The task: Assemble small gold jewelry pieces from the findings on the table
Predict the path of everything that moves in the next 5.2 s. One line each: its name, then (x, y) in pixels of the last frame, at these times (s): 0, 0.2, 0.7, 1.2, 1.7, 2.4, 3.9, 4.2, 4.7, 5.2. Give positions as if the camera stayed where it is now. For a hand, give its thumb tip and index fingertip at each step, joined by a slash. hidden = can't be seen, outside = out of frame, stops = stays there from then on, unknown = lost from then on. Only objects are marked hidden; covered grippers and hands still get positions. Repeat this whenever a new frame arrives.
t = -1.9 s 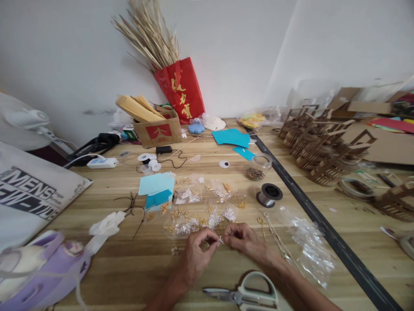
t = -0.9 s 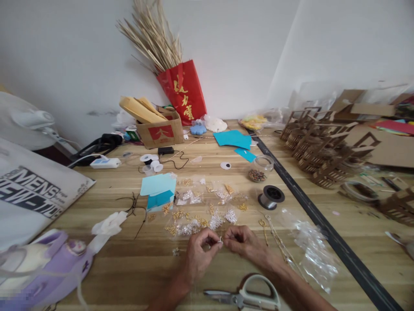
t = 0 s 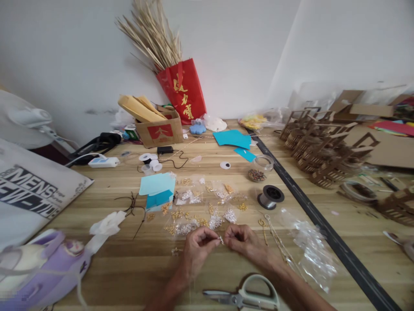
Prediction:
left hand: (220, 242)/(218, 241) (219, 243)/(218, 243) (219, 247)/(221, 248) (220, 243)/(223, 244) (224, 247)/(224, 250) (226, 253)/(221, 247) (225, 246)/(220, 246) (227, 253)/(222, 241) (219, 244)/(221, 242) (222, 247)/(221, 247)

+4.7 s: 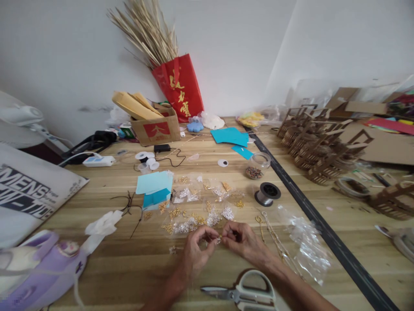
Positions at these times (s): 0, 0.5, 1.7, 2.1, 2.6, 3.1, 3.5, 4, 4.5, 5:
small gold and pearl beaded ring: (219, 240) (220, 241) (220, 240) (218, 245) (219, 248) (213, 243) (211, 241) stops
left hand: (216, 241)/(218, 239) (220, 244)/(219, 244) (220, 243)/(219, 240) (215, 233)/(220, 242) (223, 247)/(218, 247) (216, 240)/(213, 242) (214, 237)/(212, 239) stops
right hand: (222, 240)/(226, 243) (219, 244)/(226, 247) (227, 241)/(226, 243) (223, 244)/(223, 246) (219, 247)/(224, 249) (234, 242)/(223, 227) (222, 237)/(222, 231) (222, 233)/(218, 236) (221, 237)/(222, 242) (222, 239)/(222, 244)

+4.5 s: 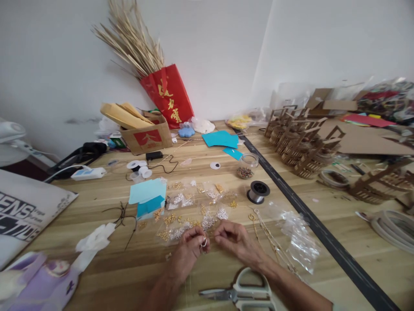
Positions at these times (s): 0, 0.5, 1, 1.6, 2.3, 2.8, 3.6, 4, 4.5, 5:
small gold and pearl beaded ring: (204, 243) (205, 242) (207, 244) (210, 244) (212, 241) (214, 241) (215, 244) (216, 248) stops
left hand: (206, 238)/(205, 240) (207, 239)/(207, 238) (209, 241)/(208, 240) (213, 242)/(210, 245) (213, 243)/(210, 243) (212, 245)/(213, 242) (214, 243)/(213, 245) (218, 250)/(214, 248) (218, 252)/(214, 252) (217, 253)/(214, 253)
right hand: (215, 238)/(217, 243) (216, 240)/(217, 246) (215, 243)/(215, 250) (213, 240)/(215, 247) (213, 243)/(215, 246) (214, 242)/(217, 245) (215, 247)/(216, 250) (215, 249)/(217, 252) (216, 252)/(218, 254) (217, 253)/(219, 255)

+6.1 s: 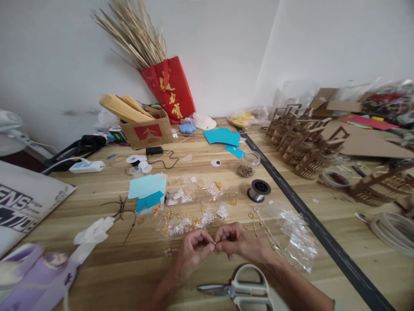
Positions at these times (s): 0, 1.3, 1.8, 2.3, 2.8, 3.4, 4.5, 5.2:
small gold and pearl beaded ring: (215, 245) (215, 246) (215, 246) (211, 249) (207, 245) (208, 245) (208, 244) (205, 239)
left hand: (216, 247)/(212, 246) (216, 244)/(214, 248) (216, 249)/(214, 250) (214, 245)/(210, 246) (209, 241)/(209, 241) (210, 242)/(209, 241) (210, 241)/(210, 241) (208, 237)/(207, 234)
right hand: (215, 248)/(216, 249) (216, 249)/(218, 249) (217, 252)/(218, 251) (214, 249)/(217, 249) (216, 238)/(218, 243) (214, 242)/(215, 249) (212, 243)/(213, 248) (214, 238)/(214, 248)

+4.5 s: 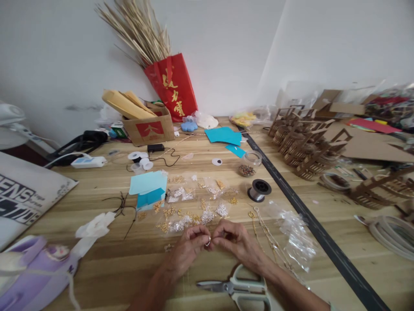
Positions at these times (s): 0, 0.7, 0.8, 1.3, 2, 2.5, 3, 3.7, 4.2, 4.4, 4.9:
left hand: (211, 238)/(210, 238) (208, 234)/(207, 231) (209, 235)/(208, 232) (209, 235)/(208, 234) (209, 236)/(209, 234) (210, 236)/(209, 233) (209, 236)/(209, 232) (210, 237)/(210, 234) (211, 236)/(212, 232) (211, 236)/(211, 232) (218, 246)/(215, 246)
right hand: (212, 240)/(213, 245) (215, 235)/(214, 245) (215, 237)/(213, 245) (215, 237)/(212, 244) (214, 238)/(212, 244) (215, 237)/(212, 243) (213, 237)/(211, 242) (213, 237)/(213, 239) (218, 233)/(215, 229) (221, 230)/(216, 227) (220, 233)/(218, 232)

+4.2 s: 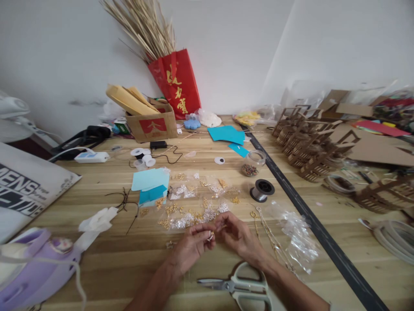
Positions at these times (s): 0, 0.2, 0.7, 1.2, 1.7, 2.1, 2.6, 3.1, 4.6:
small gold and pearl beaded ring: (211, 237) (211, 237) (217, 243) (213, 238) (210, 235) stops
left hand: (213, 234)/(214, 230) (213, 235)/(214, 231) (220, 245)/(218, 244) (216, 239)/(215, 235) (213, 233)/(211, 233) stops
right hand: (220, 232)/(217, 227) (223, 229)/(219, 225) (222, 231)/(220, 230) (223, 229)/(218, 230) (221, 232)/(217, 234) (221, 230)/(222, 234) (222, 229)/(219, 232) (225, 231)/(221, 232) (224, 237)/(219, 238)

